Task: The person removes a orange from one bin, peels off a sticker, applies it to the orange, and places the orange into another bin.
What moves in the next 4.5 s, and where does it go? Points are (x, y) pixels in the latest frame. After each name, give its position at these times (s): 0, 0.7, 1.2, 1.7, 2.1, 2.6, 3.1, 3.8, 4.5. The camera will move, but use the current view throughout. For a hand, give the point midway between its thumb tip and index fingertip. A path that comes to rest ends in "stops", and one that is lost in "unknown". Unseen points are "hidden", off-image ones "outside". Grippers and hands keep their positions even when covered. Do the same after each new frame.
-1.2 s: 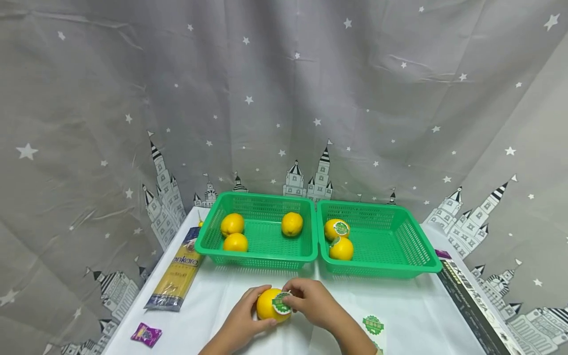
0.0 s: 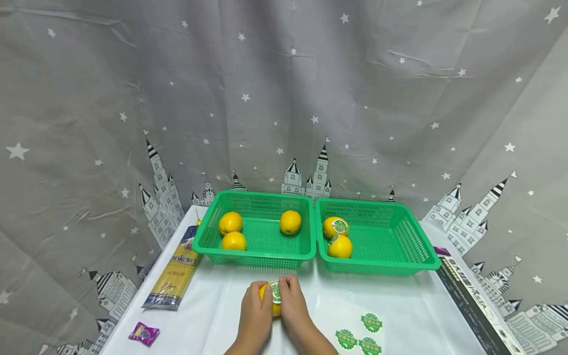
round green sticker: (276, 293) (276, 297) (271, 301) (269, 304) (268, 303) (268, 304) (267, 300) (267, 301) (271, 300)
left hand: (258, 283) (256, 286) (261, 286) (257, 285) (260, 296) (256, 287) (252, 285) (252, 284) (267, 297)
right hand: (272, 277) (269, 281) (254, 297) (259, 286) (260, 285) (261, 286) (260, 285) (273, 292) (403, 245)

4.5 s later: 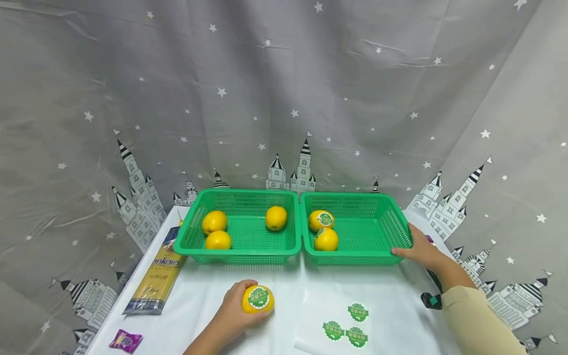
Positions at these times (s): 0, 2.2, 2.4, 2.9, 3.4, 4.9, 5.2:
orange: (258, 301) (347, 247) stops
orange: (218, 242) (218, 242) (218, 242) (217, 241) (226, 231) (257, 311) (256, 311)
round green sticker: (258, 298) (354, 244) stops
left hand: (254, 296) (188, 230) (190, 231) (189, 230) (188, 231) (245, 296) (248, 303)
right hand: (387, 236) (347, 227) (289, 224) (209, 236) (213, 231) (254, 310) (261, 303)

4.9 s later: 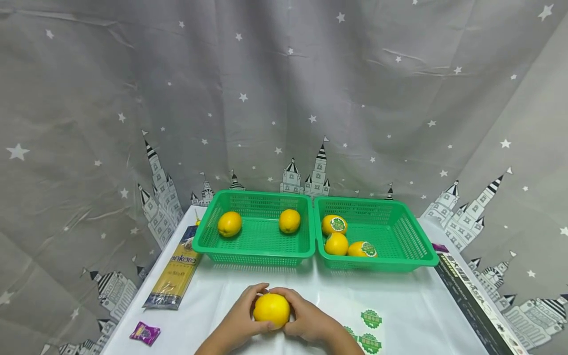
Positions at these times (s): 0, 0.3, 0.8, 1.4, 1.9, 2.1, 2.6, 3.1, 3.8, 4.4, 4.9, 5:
round green sticker: (371, 319) (371, 319) (371, 319) (370, 317) (371, 320) (371, 321) (371, 321) (289, 308) (274, 309) (274, 306) stops
right hand: (269, 309) (275, 303) (356, 307) (356, 310) (358, 315) (359, 317) (362, 312) (280, 296) (260, 300) (259, 295) (267, 284) (268, 284)

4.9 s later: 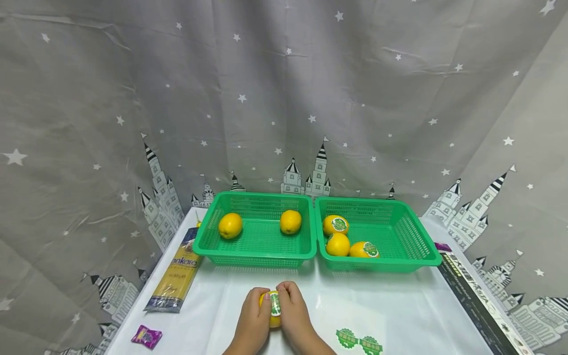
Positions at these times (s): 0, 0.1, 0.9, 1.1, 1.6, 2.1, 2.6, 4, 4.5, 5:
orange: (272, 309) (273, 308) (272, 312) (273, 312) (272, 314) (272, 315) (273, 316) (274, 314) (356, 247) (366, 229)
round green sticker: (275, 304) (276, 304) (278, 309) (277, 309) (274, 309) (276, 311) (277, 313) (276, 311) (355, 242) (367, 225)
left hand: (259, 291) (259, 291) (264, 294) (260, 293) (264, 303) (263, 304) (262, 304) (272, 311) (349, 248) (358, 225)
right hand: (268, 286) (270, 286) (260, 307) (261, 306) (264, 290) (261, 300) (264, 312) (406, 247) stops

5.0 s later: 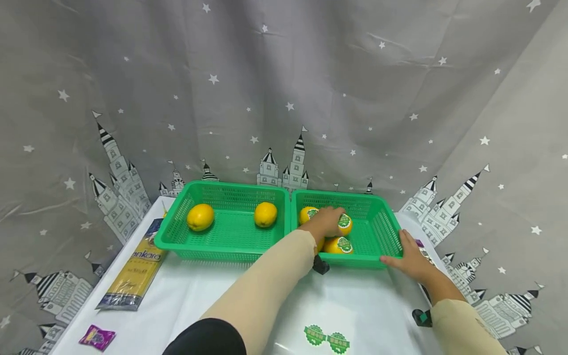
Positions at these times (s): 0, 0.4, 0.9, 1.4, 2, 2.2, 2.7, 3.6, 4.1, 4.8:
orange: (265, 214) (265, 214) (265, 214) (265, 214) (265, 214) (265, 214) (262, 216) (248, 263) (246, 302) (244, 301)
left hand: (334, 221) (332, 224) (330, 216) (186, 220) (174, 224) (174, 224) unknown
right hand: (379, 242) (379, 241) (378, 241) (378, 243) (378, 244) (360, 231) (244, 213) (235, 262) (235, 300) (274, 291)

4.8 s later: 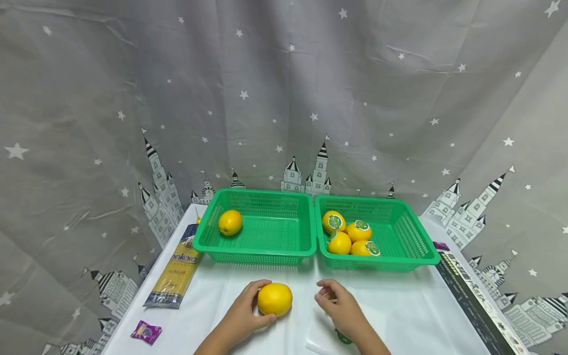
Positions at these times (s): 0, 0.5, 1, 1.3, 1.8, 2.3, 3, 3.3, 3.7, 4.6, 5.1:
round green sticker: (343, 336) (343, 336) (345, 334) (345, 335) (344, 335) (345, 335) (346, 337) (349, 337) (349, 339) (318, 310) (279, 297)
right hand: (304, 290) (330, 324) (332, 326) (334, 332) (333, 333) (333, 334) (330, 332) (334, 336) (334, 337) (303, 300) (265, 287)

